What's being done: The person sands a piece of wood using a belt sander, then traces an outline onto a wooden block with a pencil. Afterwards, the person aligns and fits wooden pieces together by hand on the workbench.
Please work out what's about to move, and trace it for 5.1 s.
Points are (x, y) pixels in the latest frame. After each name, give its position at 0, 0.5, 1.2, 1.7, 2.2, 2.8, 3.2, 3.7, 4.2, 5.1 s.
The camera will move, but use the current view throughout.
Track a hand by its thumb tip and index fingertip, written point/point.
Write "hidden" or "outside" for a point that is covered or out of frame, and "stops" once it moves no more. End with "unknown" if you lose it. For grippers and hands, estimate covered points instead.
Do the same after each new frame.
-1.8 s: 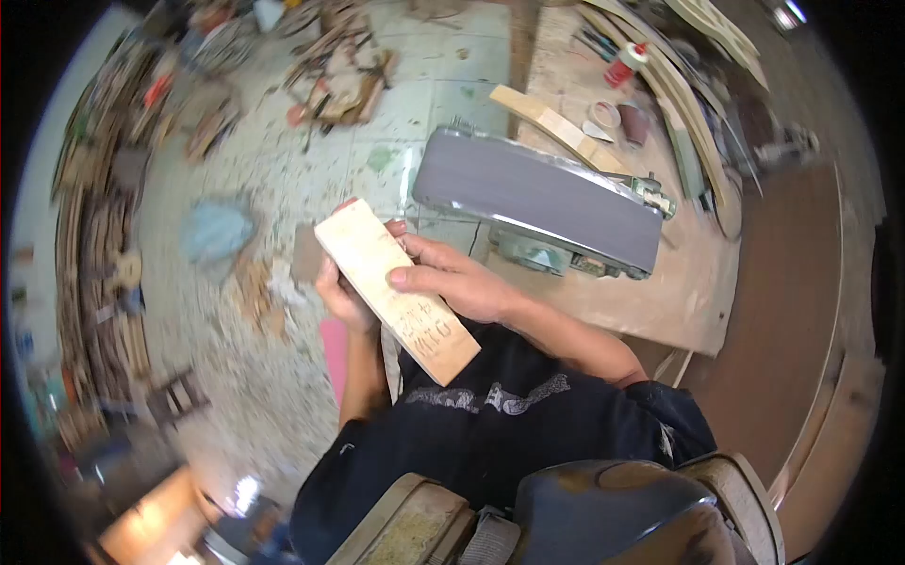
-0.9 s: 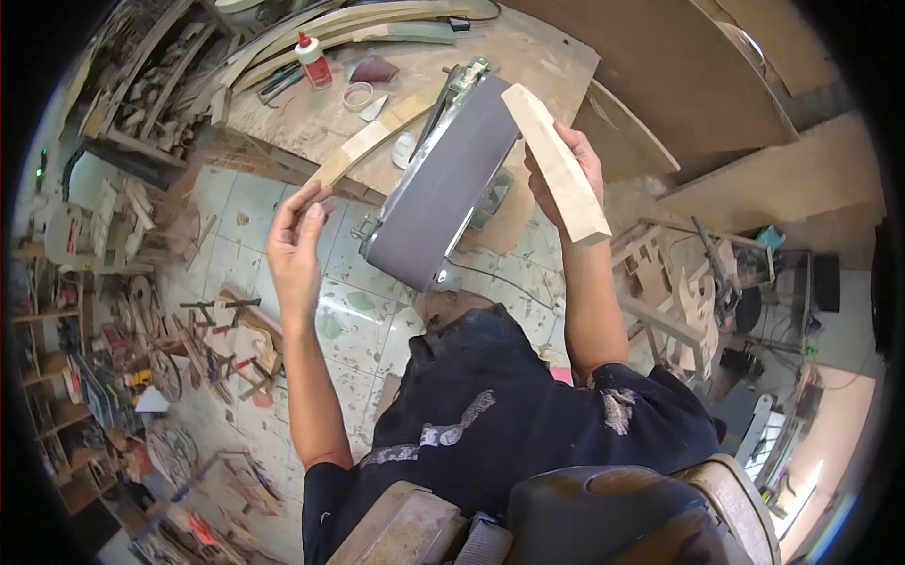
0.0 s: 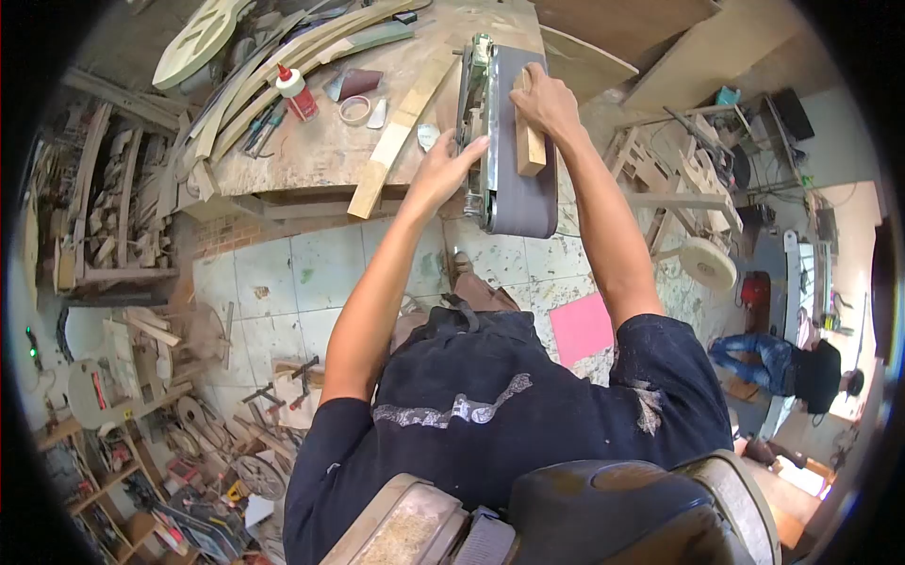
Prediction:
left hand: (486, 142)/(449, 134) (532, 143)/(496, 127) (532, 128)/(486, 111) (528, 128)/(488, 107) (533, 132)/(490, 108) (539, 135)/(479, 107) (539, 137)/(479, 108) stops

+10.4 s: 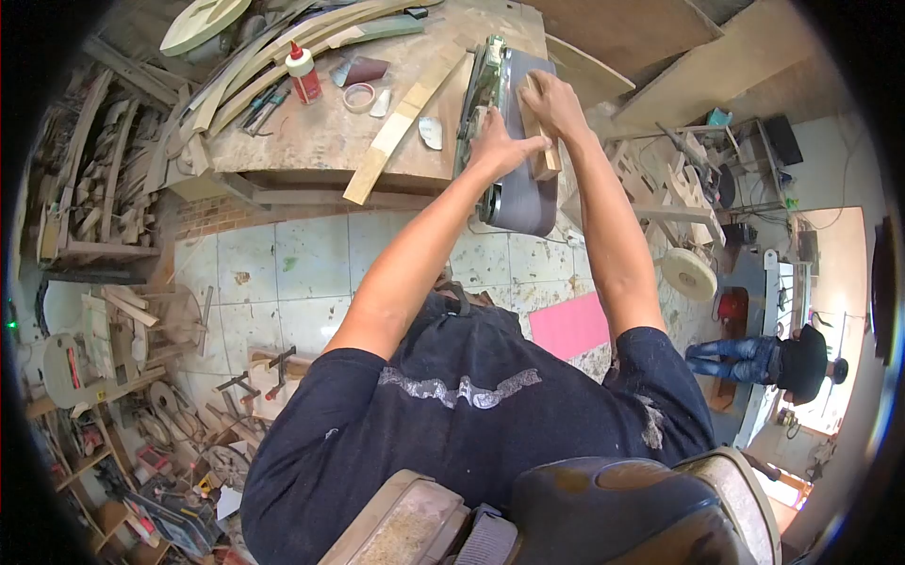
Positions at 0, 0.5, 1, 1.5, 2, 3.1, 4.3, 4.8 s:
short wooden block with writing: (539, 130) (539, 132) (543, 135) (543, 146) (606, 178) (549, 136) stops
left hand: (547, 146)/(487, 107) (548, 148)/(487, 108) (550, 152)/(488, 108) (549, 165)/(487, 113) (532, 184)/(546, 190) (512, 130)/(497, 121) (556, 135)/(513, 80) (555, 138)/(512, 81)
right hand: (525, 90)/(531, 74) (529, 92)/(537, 76) (535, 98)/(542, 79) (532, 109)/(540, 88) (620, 128)/(593, 108) (552, 91)/(561, 69) (546, 79)/(547, 78) (548, 84)/(551, 84)

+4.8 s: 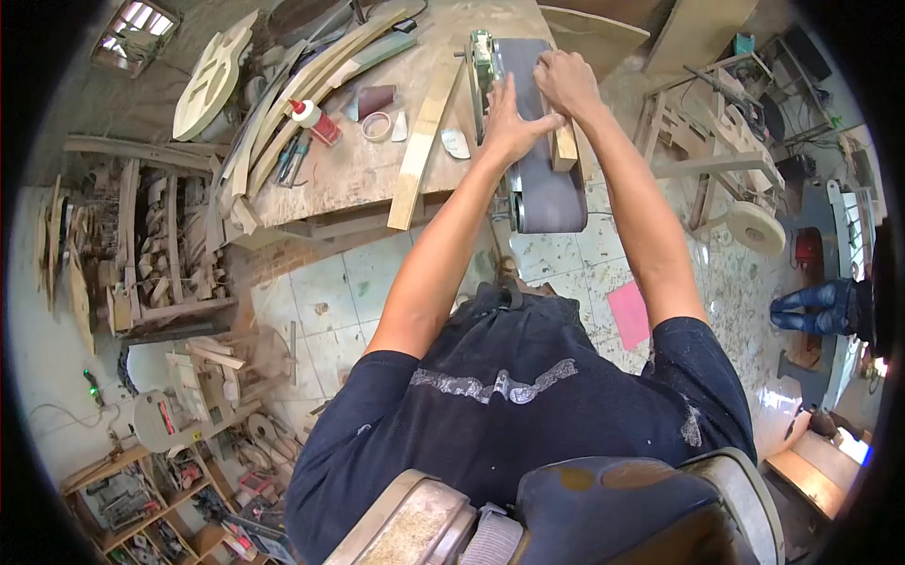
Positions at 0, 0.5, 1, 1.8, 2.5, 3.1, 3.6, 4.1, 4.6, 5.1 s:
short wooden block with writing: (560, 121) (555, 123) (551, 123) (558, 132) (342, 201) (305, 228) (327, 209) (342, 203) (344, 218) (342, 223)
long wooden neck strip: (421, 141) (421, 141) (421, 141) (421, 141) (421, 141) (413, 133) (398, 132) (366, 145) (366, 157) (365, 158)
left hand: (563, 125)/(503, 76) (561, 129)/(498, 79) (558, 129)/(494, 78) (565, 144)/(500, 92) (323, 221)/(349, 212) (304, 218)/(314, 222) (332, 203)/(340, 204) (344, 198)/(360, 197) (347, 224)/(359, 214) (345, 231)/(356, 221)
right hand: (540, 67)/(545, 65) (534, 68)/(540, 64) (531, 69)/(536, 65) (542, 85)/(543, 71) (369, 214)/(378, 194) (409, 200)/(427, 206) (395, 176)/(399, 179) (368, 189)/(368, 190) (375, 200)/(372, 200) (374, 200)/(371, 200)

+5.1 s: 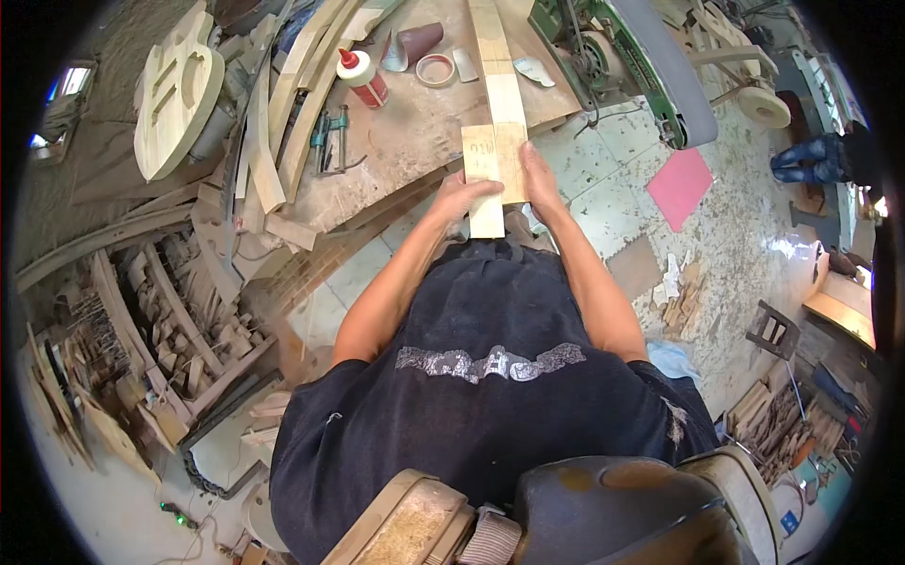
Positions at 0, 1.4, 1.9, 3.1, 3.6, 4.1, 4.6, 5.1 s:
short wooden block with writing: (482, 181) (493, 180) (496, 180) (489, 177) (488, 173) (476, 192) (475, 159) (479, 154)
long wooden neck strip: (503, 96) (512, 95) (512, 95) (508, 93) (508, 89) (495, 105) (493, 81) (495, 84)
left hand: (499, 188)/(494, 175) (509, 178)/(506, 173) (511, 179)/(506, 174) (513, 175)/(509, 167) (513, 169)/(511, 161) (494, 192)/(493, 181) (477, 140)/(485, 143) (467, 140)/(465, 149)
right hand: (529, 142)/(505, 146) (542, 141)/(515, 144) (542, 141)/(518, 145) (539, 136)/(511, 142) (570, 133)/(522, 136) (511, 185)/(512, 168) (506, 153)/(508, 137) (510, 147)/(517, 140)

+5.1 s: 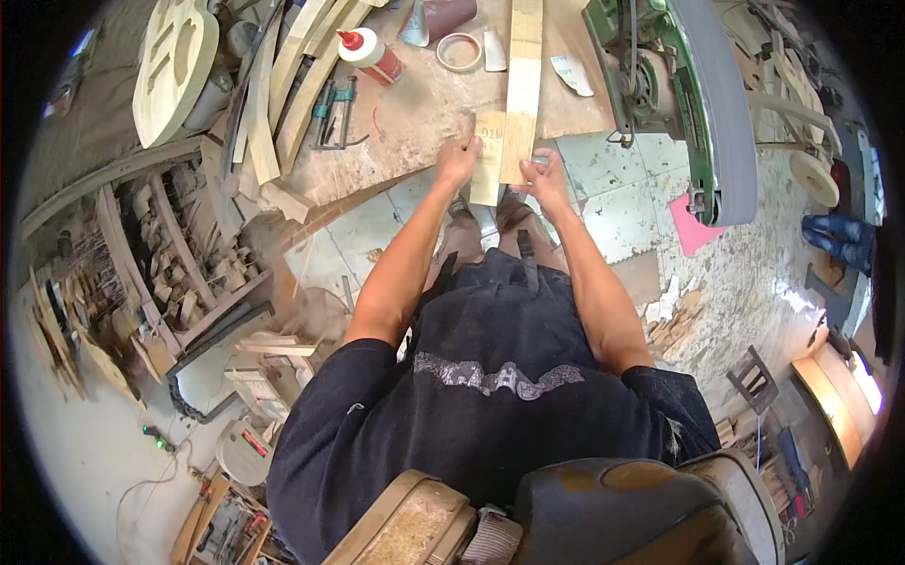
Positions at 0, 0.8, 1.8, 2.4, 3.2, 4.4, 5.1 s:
short wooden block with writing: (488, 158) (484, 150) (487, 121) stops
long wooden neck strip: (523, 83) (520, 81) (519, 59) (522, 69) stops
black power cord: hidden hidden hidden hidden (686, 166) (692, 260) (601, 277)
left hand: (478, 140)/(476, 146) (472, 135)/(467, 131) (339, 120)/(337, 115) (321, 103)/(301, 89) (486, 214)/(483, 210) (634, 251)/(629, 256) (569, 228)/(568, 237)
right hand: (522, 160)/(534, 151) (519, 154)/(525, 152) (485, 173)/(496, 160) (517, 236)/(535, 232) (643, 303)/(647, 299) (661, 330)/(676, 318) (627, 359)/(630, 356)

